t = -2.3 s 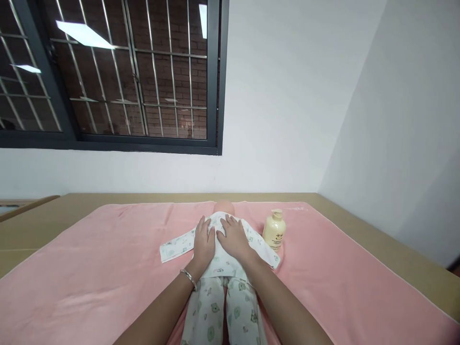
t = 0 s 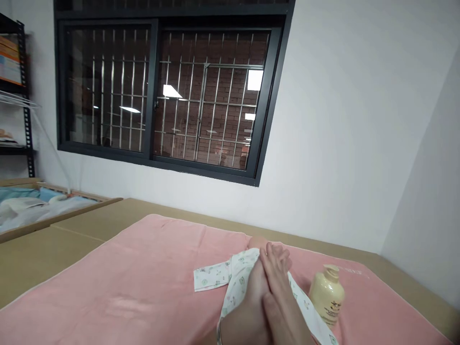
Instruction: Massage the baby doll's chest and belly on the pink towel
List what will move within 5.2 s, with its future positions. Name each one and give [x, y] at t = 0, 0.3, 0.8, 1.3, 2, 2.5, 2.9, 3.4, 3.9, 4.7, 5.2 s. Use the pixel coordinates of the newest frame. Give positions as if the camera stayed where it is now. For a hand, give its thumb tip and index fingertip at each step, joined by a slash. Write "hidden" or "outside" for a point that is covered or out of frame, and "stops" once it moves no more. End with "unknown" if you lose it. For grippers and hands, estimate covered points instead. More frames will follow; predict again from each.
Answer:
baby doll in white patterned pajamas: [239, 292] [239, 292] [239, 292] [239, 292] [260, 309] [258, 310] [262, 312] [264, 318] [265, 320] [261, 315] [260, 314]
left hand: [271, 249]/[290, 246] [284, 255]/[318, 264] [260, 245]/[287, 247] [265, 248]/[283, 247] [258, 267]/[256, 258] [255, 268]/[255, 257] [256, 270]/[253, 261] [258, 270]/[259, 268] [258, 273]/[259, 270] [254, 271]/[250, 259] [251, 275]/[251, 258]
right hand: [262, 290]/[265, 250] [296, 263]/[292, 237] [268, 279]/[267, 246] [262, 277]/[258, 245] [263, 266]/[263, 255] [259, 267]/[258, 258] [264, 272]/[265, 262] stops

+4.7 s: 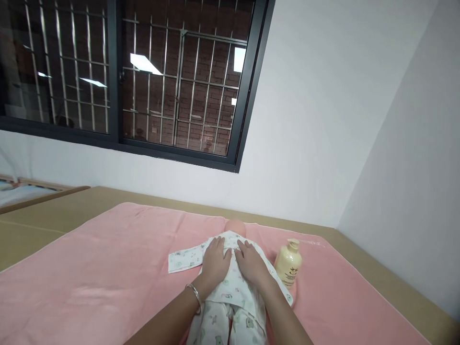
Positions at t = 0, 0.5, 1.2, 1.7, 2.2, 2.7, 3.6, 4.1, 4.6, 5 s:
left hand: [228, 249]/[225, 238] [225, 252]/[227, 238] [228, 250]/[227, 237] [227, 251]/[225, 238] [228, 251]/[234, 243] [228, 250]/[231, 244] [229, 250]/[228, 237] [227, 250]/[229, 243] [227, 250]/[227, 239] [227, 250]/[226, 238]

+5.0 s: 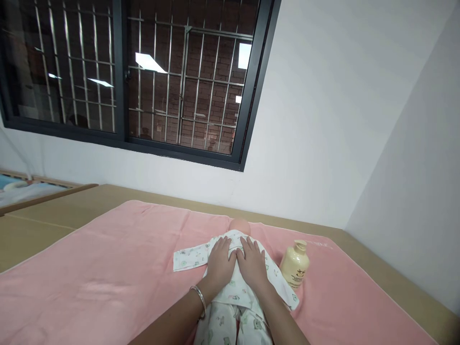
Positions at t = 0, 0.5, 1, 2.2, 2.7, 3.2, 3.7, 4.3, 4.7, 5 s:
left hand: [232, 250]/[231, 238] [231, 251]/[229, 238] [231, 253]/[238, 245] [227, 257]/[233, 241] [231, 253]/[233, 240] [228, 252]/[230, 239] [229, 253]/[230, 239] [227, 252]/[234, 240] [227, 250]/[230, 240] [230, 249]/[234, 240]

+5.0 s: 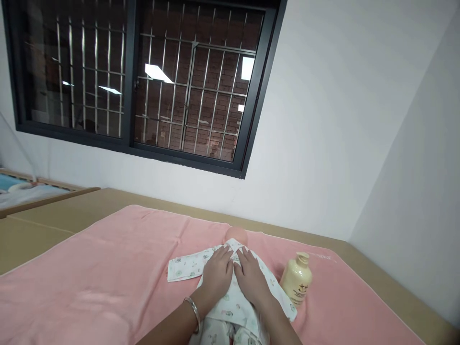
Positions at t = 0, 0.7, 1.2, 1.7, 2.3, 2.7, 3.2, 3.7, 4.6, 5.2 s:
baby doll in white patterned pajamas: [233, 300] [232, 301] [231, 301] [233, 296] [232, 289] [228, 289] [222, 286] [227, 295] stops
left hand: [229, 259]/[233, 250] [228, 260]/[233, 250] [228, 260]/[235, 252] [230, 257]/[234, 247] [229, 262]/[231, 249] [216, 258]/[218, 245] [200, 251]/[207, 247] unknown
right hand: [236, 262]/[237, 248] [236, 266]/[236, 249] [234, 268]/[235, 249] [236, 263]/[237, 246] [238, 261]/[242, 245] [232, 265]/[236, 247] [231, 293]/[229, 264] outside/[231, 314] [305, 264]/[300, 242] [282, 263]/[277, 243]

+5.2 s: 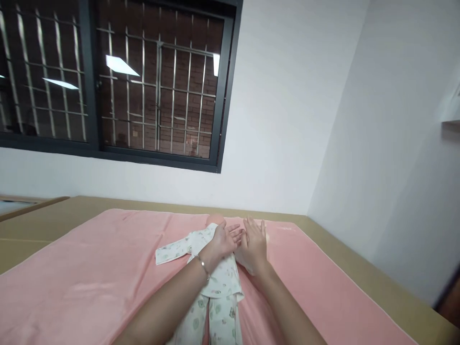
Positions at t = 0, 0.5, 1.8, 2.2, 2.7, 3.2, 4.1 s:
left hand: [229, 220]/[241, 222] [199, 209]/[215, 206] [203, 217]/[219, 211] [198, 215]/[206, 207] [218, 228]/[224, 216] [208, 228]/[211, 224] [203, 233]/[205, 229]
right hand: [245, 230]/[242, 218] [192, 230]/[192, 210] [194, 245]/[188, 220] [195, 245]/[203, 222] [216, 231]/[220, 206] [209, 236]/[206, 227] [209, 237]/[208, 228]

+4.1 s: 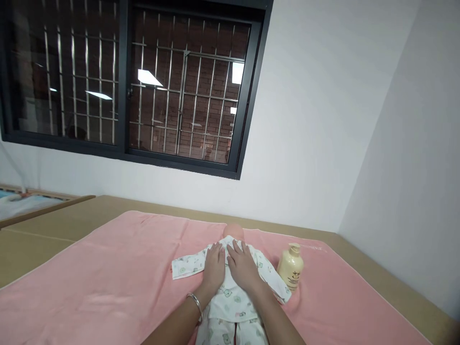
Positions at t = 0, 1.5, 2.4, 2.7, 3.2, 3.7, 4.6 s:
left hand: [223, 248]/[224, 243] [230, 255]/[231, 242] [231, 255]/[228, 244] [230, 257]/[232, 249] [230, 256]/[236, 250] [230, 255]/[227, 243] [229, 255]/[227, 243]
right hand: [230, 254]/[228, 243] [238, 252]/[235, 242] [238, 254]/[238, 243] [238, 256]/[237, 246] [237, 255]/[234, 244] [237, 254]/[238, 242] [237, 255]/[239, 242]

